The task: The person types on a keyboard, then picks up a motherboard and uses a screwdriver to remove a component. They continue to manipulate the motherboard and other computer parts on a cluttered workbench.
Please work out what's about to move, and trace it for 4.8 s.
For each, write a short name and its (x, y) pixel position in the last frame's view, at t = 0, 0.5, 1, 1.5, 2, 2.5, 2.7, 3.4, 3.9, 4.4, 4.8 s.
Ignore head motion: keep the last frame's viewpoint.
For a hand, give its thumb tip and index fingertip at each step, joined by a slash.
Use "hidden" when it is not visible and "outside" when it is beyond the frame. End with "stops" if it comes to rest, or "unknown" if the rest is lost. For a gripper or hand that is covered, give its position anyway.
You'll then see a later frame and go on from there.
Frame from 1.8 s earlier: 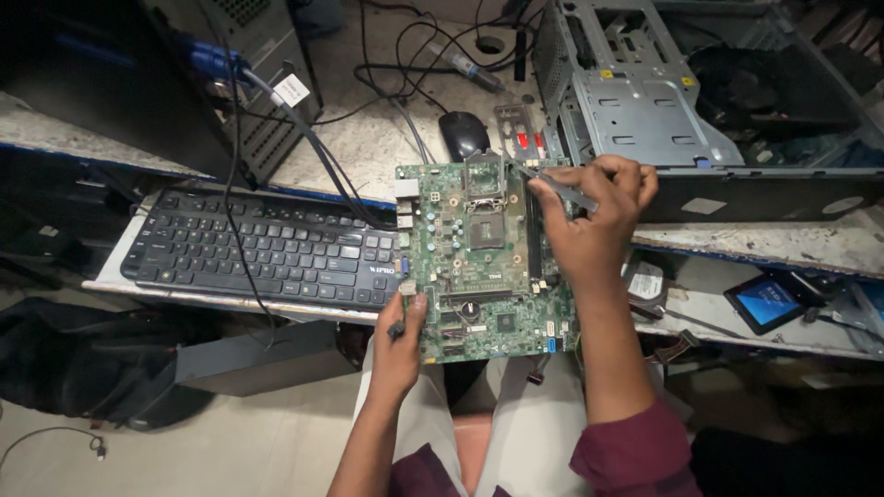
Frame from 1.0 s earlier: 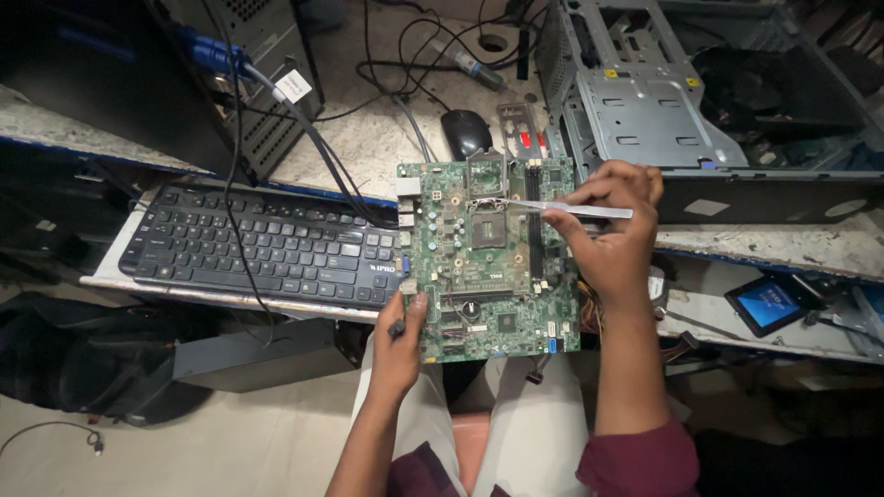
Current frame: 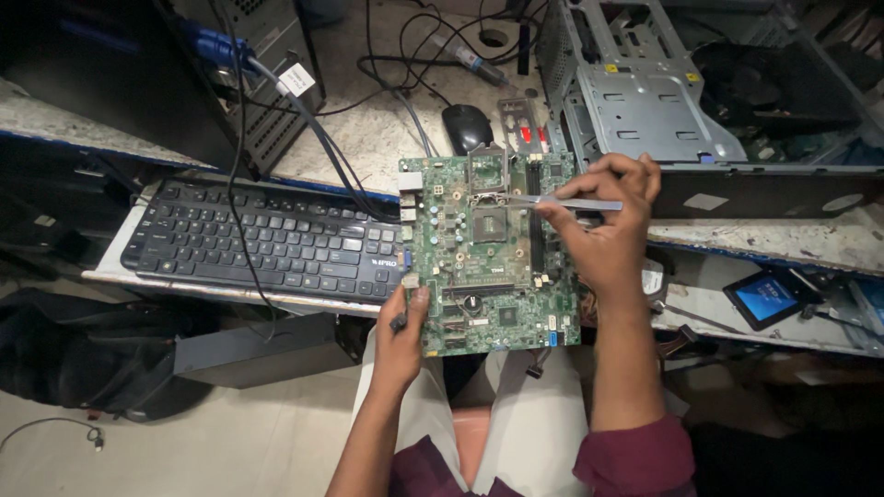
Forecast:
metal tweezers: (561, 203) (550, 220) (543, 221) (540, 220) (541, 221) (538, 224) (539, 223) (523, 247) (520, 261) (518, 275) (540, 232)
right hand: (535, 209)/(564, 199) (528, 222)/(551, 215) (521, 225)/(543, 219) (520, 228)/(542, 220) (519, 230)/(540, 222) (516, 230)/(534, 221) (514, 230)/(534, 220) (502, 252)/(521, 240) (501, 268)/(517, 260) (498, 273)/(510, 263) (518, 227)/(538, 228)

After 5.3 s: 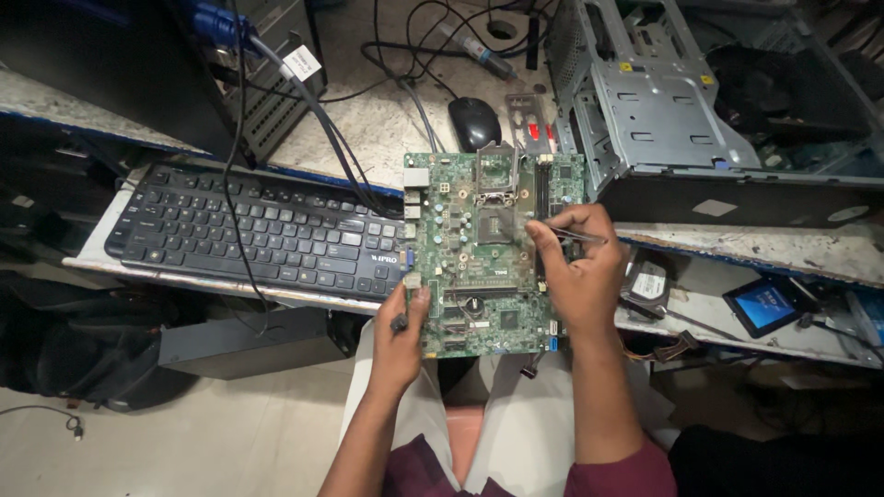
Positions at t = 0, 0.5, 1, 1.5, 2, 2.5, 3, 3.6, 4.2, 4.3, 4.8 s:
metal tweezers: (557, 231) (558, 230) (525, 261) (642, 265) hidden hidden hidden hidden hidden hidden hidden
left hand: (424, 291)/(433, 278) (424, 291)/(434, 280) (425, 291)/(433, 279) (421, 295)/(429, 288) (416, 293)/(426, 282) (414, 287)/(423, 288) stops
right hand: (533, 223)/(555, 224) (534, 224)/(556, 225) (503, 253)/(518, 252) (638, 274)/(643, 252) (732, 65)/(725, 47) (691, 81)/(692, 50) (681, 83)/(683, 57) (683, 83)/(682, 59) (683, 82)/(681, 52) (688, 78)/(688, 51) (704, 72)/(739, 31)

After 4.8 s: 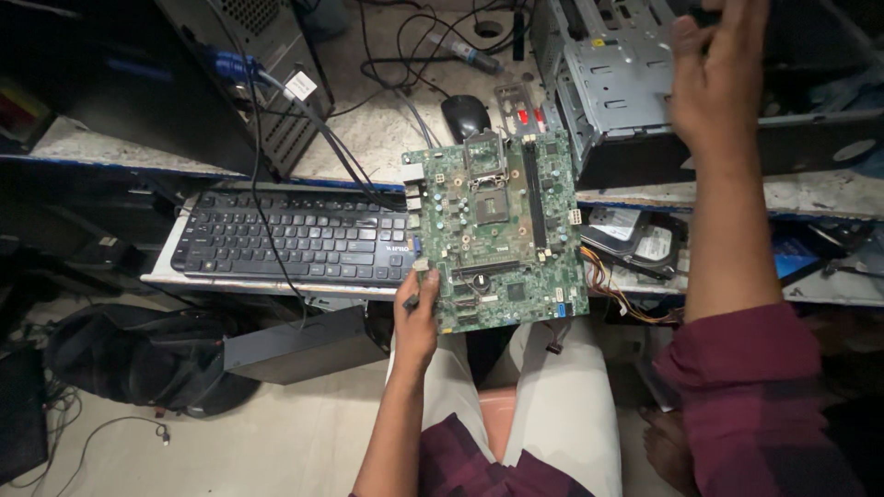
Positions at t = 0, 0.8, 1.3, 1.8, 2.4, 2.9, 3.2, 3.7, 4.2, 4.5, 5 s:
right hand: (674, 34)/outside (638, 69)/(660, 49) (635, 70)/(655, 48) (638, 74)/(655, 57) (636, 73)/(655, 58) (634, 73)/(655, 57) (634, 74)/(654, 58) (634, 74)/(651, 57) (635, 76)/(649, 58) (630, 72)/(650, 55) (635, 80)/(652, 60)

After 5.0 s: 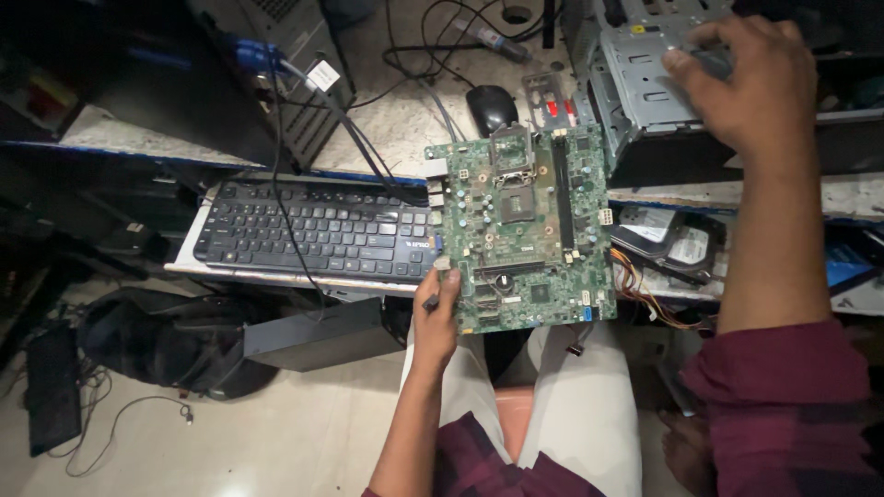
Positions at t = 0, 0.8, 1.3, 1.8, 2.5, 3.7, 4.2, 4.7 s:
left hand: (454, 272)/(466, 265) (454, 274)/(465, 262) (460, 267)/(451, 265) (468, 267)/(465, 243) (456, 265)/(466, 254) (451, 261)/(445, 249) (451, 266)/(462, 263) (451, 268)/(461, 257)
right hand: (682, 72)/(702, 50) (676, 69)/(698, 48) (615, 70)/(632, 52) (531, 126)/(526, 114) (545, 132)/(533, 114) (541, 133)/(524, 105) (541, 133)/(526, 111) (539, 144)/(530, 125)

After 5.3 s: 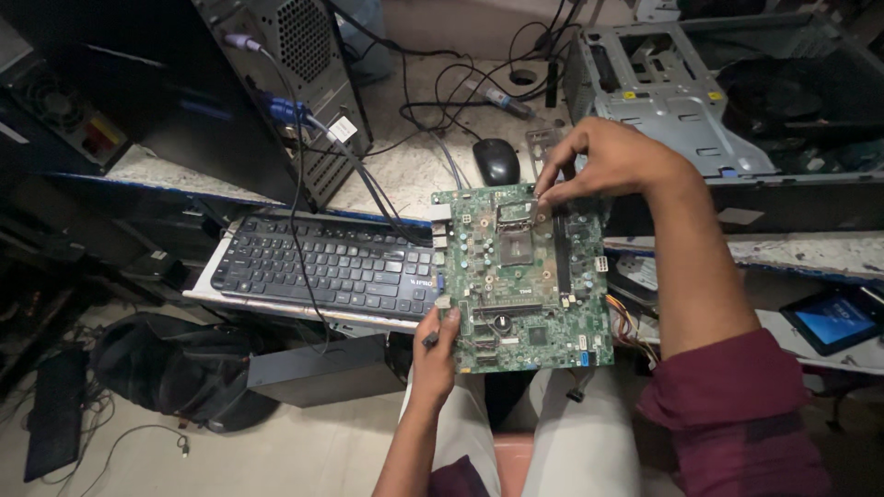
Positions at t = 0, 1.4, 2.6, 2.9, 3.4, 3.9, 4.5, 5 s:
right hand: (546, 206)/(537, 195) (544, 209)/(546, 198) (569, 258)/(568, 238) (546, 254)/(572, 235) (538, 270)/(565, 247) (540, 265)/(558, 233) (537, 261)/(575, 231) (545, 271)/(567, 235)

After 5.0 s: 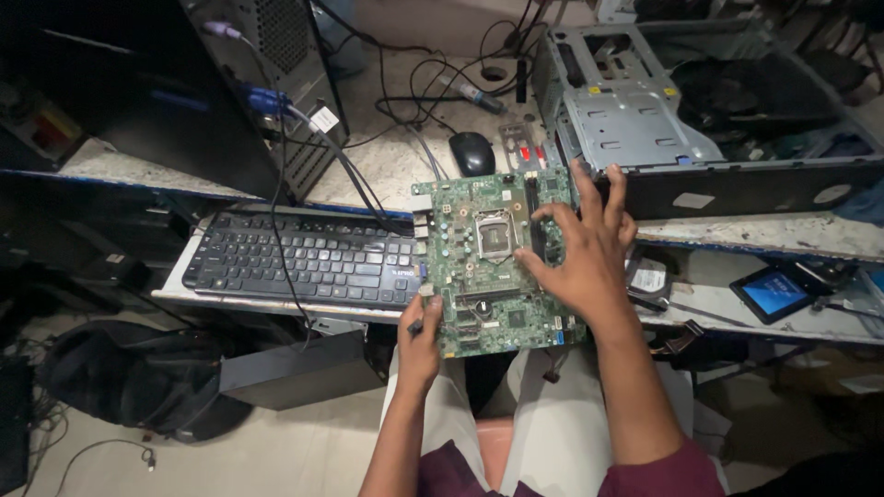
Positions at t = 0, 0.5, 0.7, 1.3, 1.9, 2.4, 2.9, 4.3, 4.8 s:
green motherboard: (499, 264) (499, 264) (500, 263) (501, 267) (497, 268) (500, 267) (500, 266) (480, 250) (480, 252)
small black screwdriver: (414, 327) (415, 329) (416, 329) (415, 336) (409, 339) (416, 339) (417, 338) (395, 317) hidden
multicolored power cable bundle: (663, 348) (663, 348) (663, 348) (663, 348) (599, 300) (594, 293) (590, 290) hidden hidden
left hand: (437, 300)/(449, 295) (437, 301)/(444, 306) (438, 302)/(450, 296) (438, 307)/(447, 304) (432, 309)/(443, 308) (438, 309)/(447, 303) (438, 309)/(444, 302) (405, 285)/(385, 274) (529, 350)/(523, 270)
right hand: (519, 258)/(540, 222) (518, 257)/(539, 210) (520, 258)/(548, 211) (610, 324)/(628, 303) (605, 315)/(620, 299) (586, 294)/(591, 288) (582, 288)/(592, 290) (555, 267)/(567, 277) (555, 268)/(564, 277)

